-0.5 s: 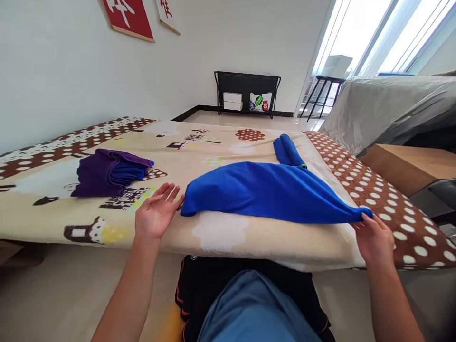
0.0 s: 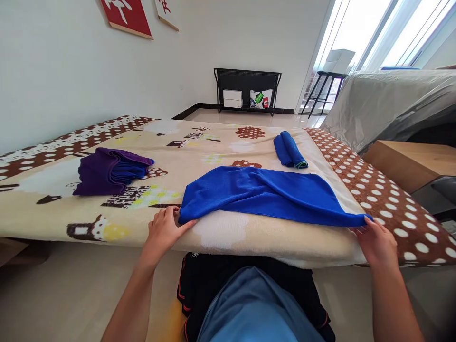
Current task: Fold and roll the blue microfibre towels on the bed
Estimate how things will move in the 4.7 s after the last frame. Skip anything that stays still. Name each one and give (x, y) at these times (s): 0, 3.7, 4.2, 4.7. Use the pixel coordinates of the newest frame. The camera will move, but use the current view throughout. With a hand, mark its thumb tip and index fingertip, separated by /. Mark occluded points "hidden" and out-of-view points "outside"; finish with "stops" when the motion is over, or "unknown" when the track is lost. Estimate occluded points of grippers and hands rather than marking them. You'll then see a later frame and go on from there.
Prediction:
blue microfibre towel: (265, 196) (255, 204) (254, 206) (256, 208)
left hand: (194, 219)/(182, 211) (180, 158)/(180, 158) unknown

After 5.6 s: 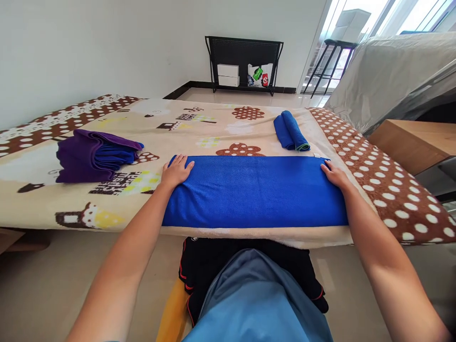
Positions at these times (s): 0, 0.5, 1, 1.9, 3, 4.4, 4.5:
left hand: (192, 163)/(188, 156) (160, 201)/(153, 193) (153, 210)/(141, 225) (262, 200)/(265, 186) (241, 175)/(238, 164) (188, 161)/(176, 157) (188, 161)/(177, 157)
right hand: (321, 165)/(323, 161) (348, 200)/(344, 191) (355, 210)/(351, 199) (265, 198)/(257, 189) (259, 185)/(255, 172) (256, 174)/(254, 164) (255, 172)/(253, 163)

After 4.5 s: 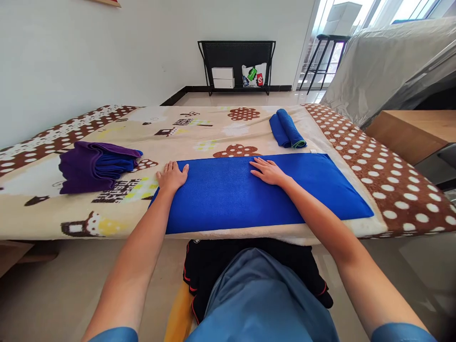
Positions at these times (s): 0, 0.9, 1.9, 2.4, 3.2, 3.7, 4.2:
left hand: (186, 165)/(175, 162) (185, 164)/(175, 160) (153, 224)/(149, 206) (149, 229)/(140, 213) (243, 167)/(246, 156) (256, 160)/(256, 158) (253, 157)/(254, 155)
right hand: (252, 172)/(250, 163) (321, 163)/(324, 158) (356, 223)/(358, 207) (356, 224)/(358, 207) (272, 239)/(265, 226) (274, 244)/(269, 228) (266, 229)/(267, 230)

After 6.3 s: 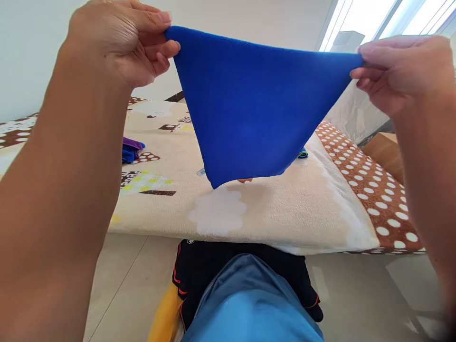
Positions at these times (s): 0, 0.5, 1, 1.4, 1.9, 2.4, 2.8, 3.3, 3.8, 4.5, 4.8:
blue microfibre towel: (253, 109) (258, 115) (250, 117) (254, 111) (248, 178) (248, 190) stops
left hand: (167, 29)/(158, 14) (187, 47)/(177, 44) unknown

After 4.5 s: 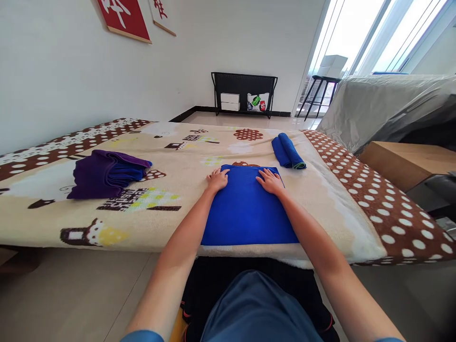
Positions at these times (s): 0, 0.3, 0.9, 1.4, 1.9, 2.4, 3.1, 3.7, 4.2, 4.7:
left hand: (227, 175)/(228, 169) (227, 173)/(224, 167) (226, 173)/(227, 170) (236, 174)/(235, 164) (230, 173)/(225, 168) (246, 176)/(242, 170) (240, 172)/(238, 167) (245, 183)/(245, 174) (237, 234)/(244, 217) (216, 248)/(229, 227)
right hand: (256, 178)/(259, 171) (268, 175)/(273, 170) (268, 175)/(274, 170) (260, 176)/(261, 167) (266, 175)/(271, 170) (257, 177)/(259, 171) (257, 174)/(258, 169) (253, 183)/(251, 175) (273, 243)/(262, 228) (284, 247)/(279, 234)

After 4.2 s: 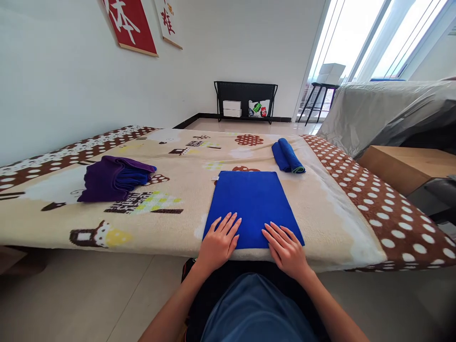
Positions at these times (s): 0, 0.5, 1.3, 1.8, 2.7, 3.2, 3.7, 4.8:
left hand: (237, 236)/(243, 219) (216, 250)/(229, 229) (197, 245)/(205, 243) (198, 247)/(203, 247) (202, 238)/(204, 236) (203, 236)/(207, 238) (215, 236)/(209, 239) (213, 236)/(209, 238)
right hand: (272, 246)/(262, 231) (283, 250)/(278, 237) (304, 245)/(296, 238) (304, 249)/(300, 244) (298, 235)/(299, 232) (300, 235)/(301, 228) (302, 240)/(302, 236) (246, 257)/(240, 236)

